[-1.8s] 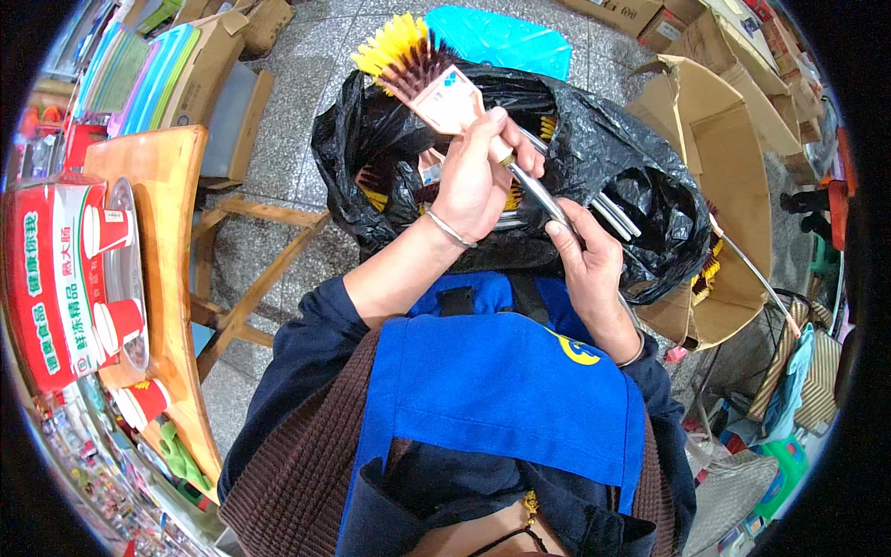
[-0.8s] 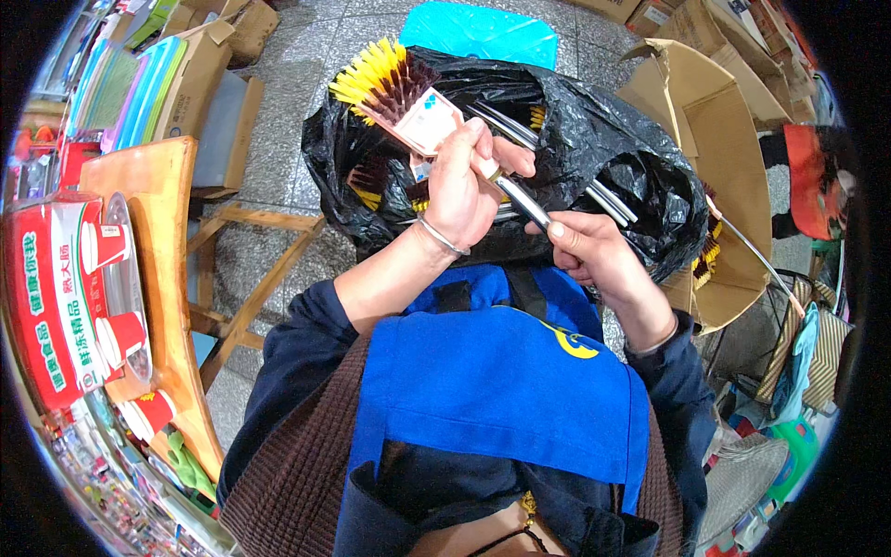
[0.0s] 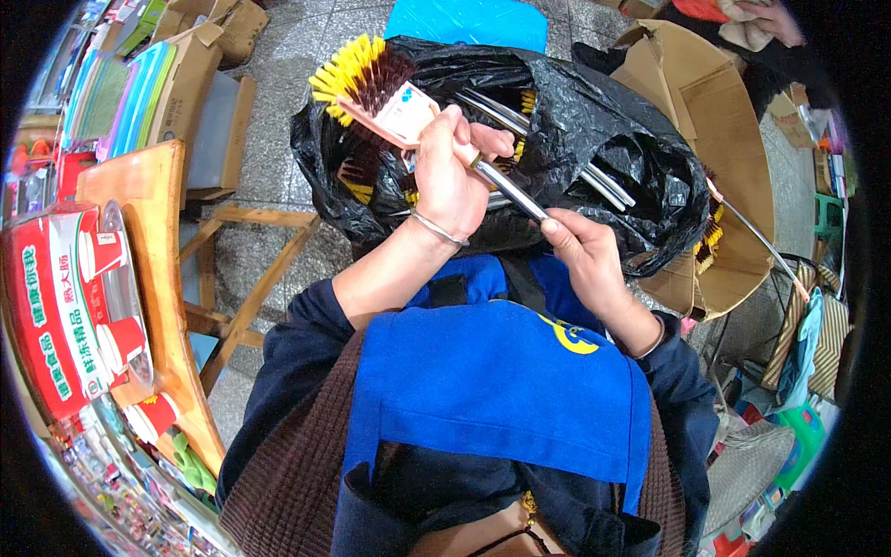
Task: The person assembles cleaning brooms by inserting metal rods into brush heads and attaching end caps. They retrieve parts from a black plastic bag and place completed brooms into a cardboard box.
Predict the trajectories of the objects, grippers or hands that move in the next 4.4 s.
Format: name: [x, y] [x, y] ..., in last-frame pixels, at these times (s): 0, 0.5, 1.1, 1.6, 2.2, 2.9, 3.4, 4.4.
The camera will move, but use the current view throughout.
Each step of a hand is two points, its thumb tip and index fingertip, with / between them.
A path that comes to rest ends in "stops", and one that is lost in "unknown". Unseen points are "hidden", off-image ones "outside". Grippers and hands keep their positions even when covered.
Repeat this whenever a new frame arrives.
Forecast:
yellow and brown brush with capped metal handle: [504, 187] [520, 172] [510, 194] [492, 196] [695, 137] [714, 163] [690, 145] hidden
left hand: [444, 109]/[459, 136] [428, 101]/[439, 123] [439, 123]/[449, 142] [448, 119]/[457, 147] [444, 134]/[474, 126] [445, 175]/[463, 175] [429, 174]/[442, 171] [451, 203]/[459, 201]
right hand: [544, 218]/[538, 216] [570, 216]/[577, 191] [560, 241]/[569, 230] [557, 243]/[544, 270] [686, 209]/[671, 206] [710, 190]/[727, 179] [523, 220]/[519, 201] [520, 129]/[519, 121]

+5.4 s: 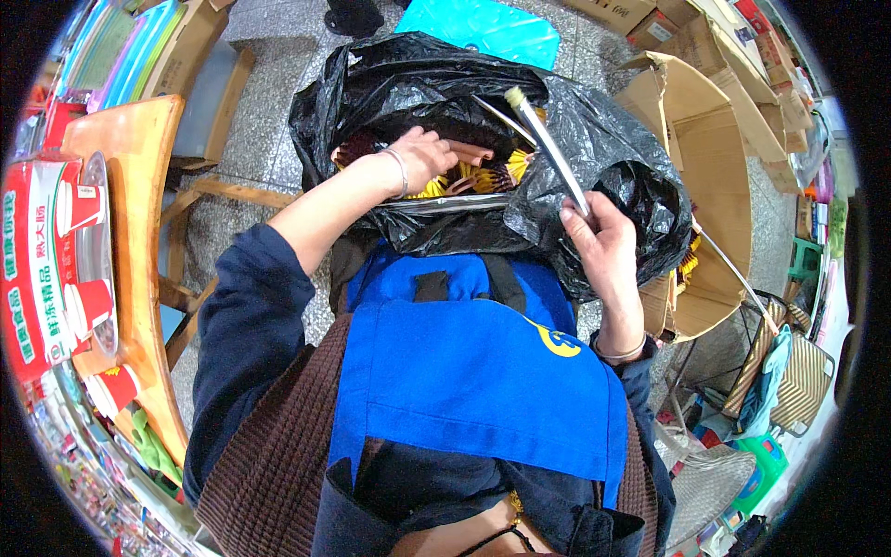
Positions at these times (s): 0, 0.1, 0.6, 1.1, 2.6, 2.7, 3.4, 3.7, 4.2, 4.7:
metal handle rod: [568, 181] [568, 189] [564, 206] [559, 213] [582, 183] [578, 182] [582, 199] [559, 216] [569, 219] [551, 228]
pink brush head with yellow and brown bristles: hidden hidden hidden hidden [532, 126] [524, 122] [447, 79] [434, 76] [424, 69] [430, 64]
left hand: [427, 171]/[441, 163] [422, 178]/[439, 170] [408, 197]/[440, 178] [412, 193]/[438, 176] [486, 145]/[488, 135] [521, 187]/[537, 185] [476, 99]/[511, 107] [459, 88]/[484, 89] [458, 86]/[483, 94] [464, 90]/[493, 105]
right hand: [565, 212]/[569, 208] [562, 220]/[566, 214] [558, 233]/[560, 228] [552, 239]/[554, 232] [566, 195]/[552, 190] [561, 194]/[550, 195] [581, 216]/[572, 206] [556, 231]/[561, 209] [564, 227]/[573, 202] [556, 235]/[539, 229]

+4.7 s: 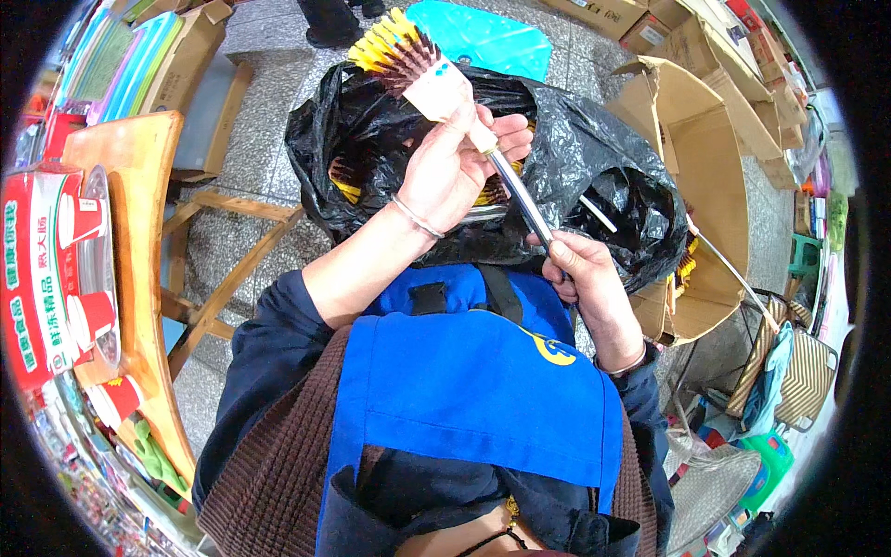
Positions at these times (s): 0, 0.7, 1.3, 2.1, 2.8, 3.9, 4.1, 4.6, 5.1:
metal handle rod: [546, 237] [502, 189] [520, 196] [562, 233] [577, 233] [572, 230] [567, 232] [541, 254] [576, 254]
pink brush head with yellow and brown bristles: [423, 77] [301, 67] [315, 71] [401, 88] [422, 99] [408, 93] [412, 92] [426, 99] [414, 137]
left hand: [457, 103]/[486, 117] [323, 59]/[325, 76] [345, 68]/[349, 82] [438, 105]/[457, 120] [466, 114]/[490, 129] [433, 94]/[486, 115] [450, 100]/[488, 130] [471, 124]/[491, 157] [469, 144]/[480, 168]
right hand: [551, 243]/[534, 238] [668, 259]/[650, 237] [645, 296]/[630, 274] [567, 256]/[578, 235] [561, 239]/[572, 213] [553, 233]/[567, 206] [551, 236]/[563, 212] [551, 250]/[529, 263] [560, 255]/[572, 233]

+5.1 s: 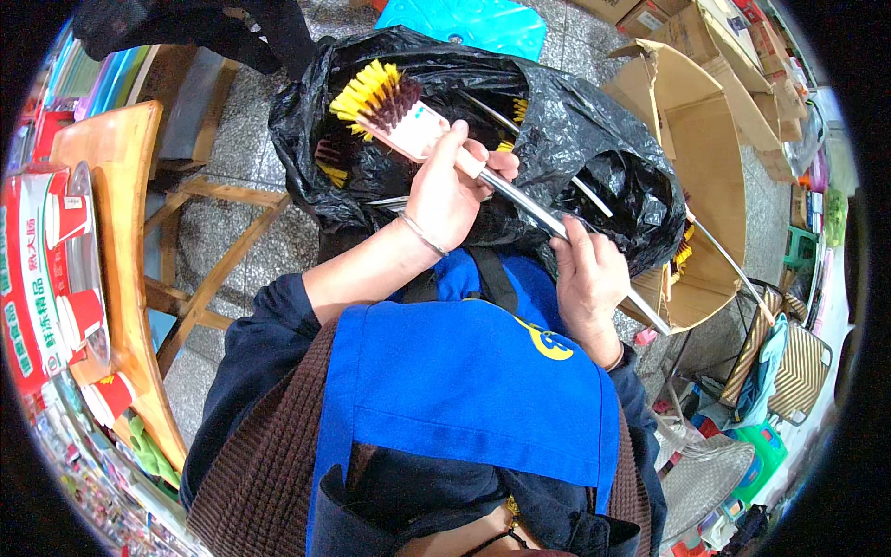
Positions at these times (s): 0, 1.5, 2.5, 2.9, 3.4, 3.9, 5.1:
metal handle rod: [571, 240] [532, 242] [638, 223] [617, 206] [641, 223] [671, 254] [670, 235]
pink brush head with yellow and brown bristles: [401, 118] [411, 86] [749, 186] [747, 159] [686, 97] [705, 145] [668, 146]
left hand: [459, 125]/[471, 150] [501, 147]/[519, 158] [562, 255]/[575, 237] [512, 260]/[529, 243] [507, 229]/[521, 214] [454, 158]/[461, 151] [392, 152]/[399, 136]
right hand: [554, 240]/[566, 218] [539, 237]/[520, 253] [706, 202]/[694, 197] [692, 196]/[674, 181] [655, 217]/[649, 204] [675, 241]/[673, 232] [480, 209]/[474, 178]

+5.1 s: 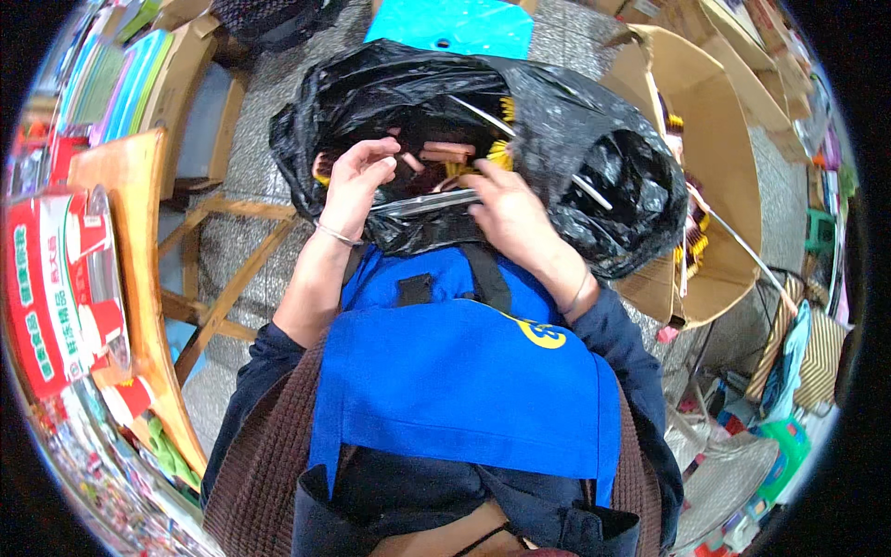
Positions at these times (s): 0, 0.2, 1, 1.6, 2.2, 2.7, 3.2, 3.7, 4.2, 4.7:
metal handle rod: [682, 223] [682, 223] [682, 223] [682, 223] [682, 223] [682, 223] [673, 213] [667, 206] [718, 212] [423, 175]
pink brush head with yellow and brown bristles: [672, 128] [672, 128] [672, 128] [672, 128] [672, 128] [672, 128] [672, 128] [666, 133] [728, 93] [236, 33]
pink plastic end cap: [448, 148] [448, 148] [448, 148] [452, 145] [510, 177] [617, 205] hidden hidden hidden [559, 273]
left hand: [388, 160]/[395, 144] [358, 156]/[362, 139] [438, 157]/[446, 144] [467, 146]/[454, 150] [495, 178]/[497, 155] [429, 177]/[443, 162] [433, 195]/[430, 186] [429, 210]/[434, 182] [447, 176]/[453, 159] [362, 73]/[398, 89]
right hand: [480, 210]/[472, 180] [528, 195]/[534, 163] [508, 236]/[493, 221] [506, 225]/[496, 202] [501, 177]/[492, 175] [536, 167]/[520, 179] [681, 223]/[682, 221] [660, 261]/[670, 267] [692, 264]/[691, 270] [515, 282]/[518, 258]

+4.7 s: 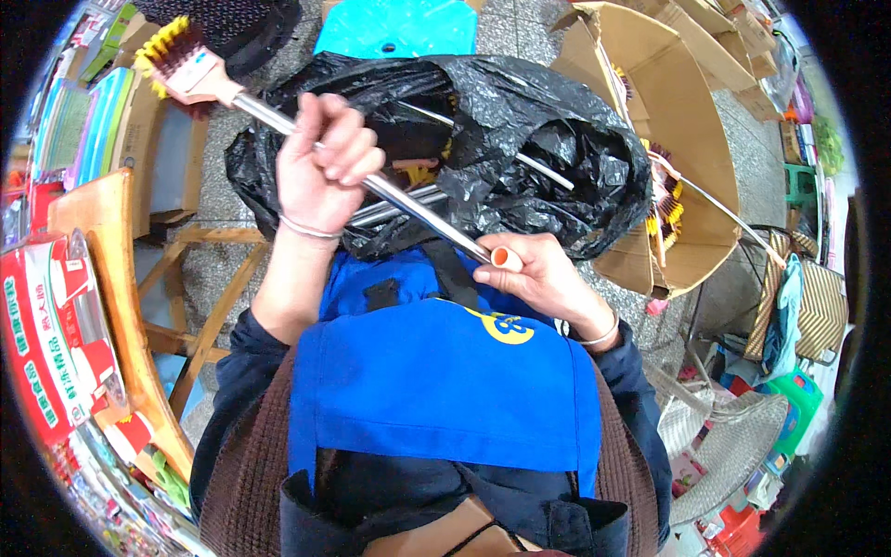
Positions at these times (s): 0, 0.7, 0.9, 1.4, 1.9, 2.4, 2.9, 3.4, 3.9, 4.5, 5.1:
metal handle rod: [373, 181] [378, 168] [377, 170] [375, 167] [373, 167] [382, 166] [379, 160] [380, 168] [375, 171] [434, 167] [447, 183]
pink brush head with yellow and brown bristles: [188, 67] [168, 104] [169, 103] [168, 93] [160, 90] [165, 92] [126, 91] [132, 82] [131, 74] [210, 118] [231, 184]
pink plastic end cap: [507, 259] [529, 245] [532, 245] [528, 244] [538, 249] [546, 239] [551, 257] [537, 257] [537, 261] [602, 245] [613, 222]
left hand: [301, 91]/[335, 102] [244, 81]/[248, 106] [245, 80]/[248, 104] [250, 75]/[254, 101] [240, 69]/[247, 96] [250, 67]/[253, 98] [223, 58]/[228, 90] [234, 57]/[236, 90] [241, 55]/[244, 91] [373, 102]/[404, 127] [373, 139]/[409, 163]
right hand: [480, 274]/[481, 250] [514, 266]/[521, 227] [514, 268]/[521, 224] [517, 267]/[529, 221] [515, 271]/[525, 234] [541, 253]/[524, 241] [564, 247]/[522, 263] [539, 262]/[515, 259] [528, 273]/[520, 260] [582, 246]/[596, 225] [596, 221]/[613, 195]

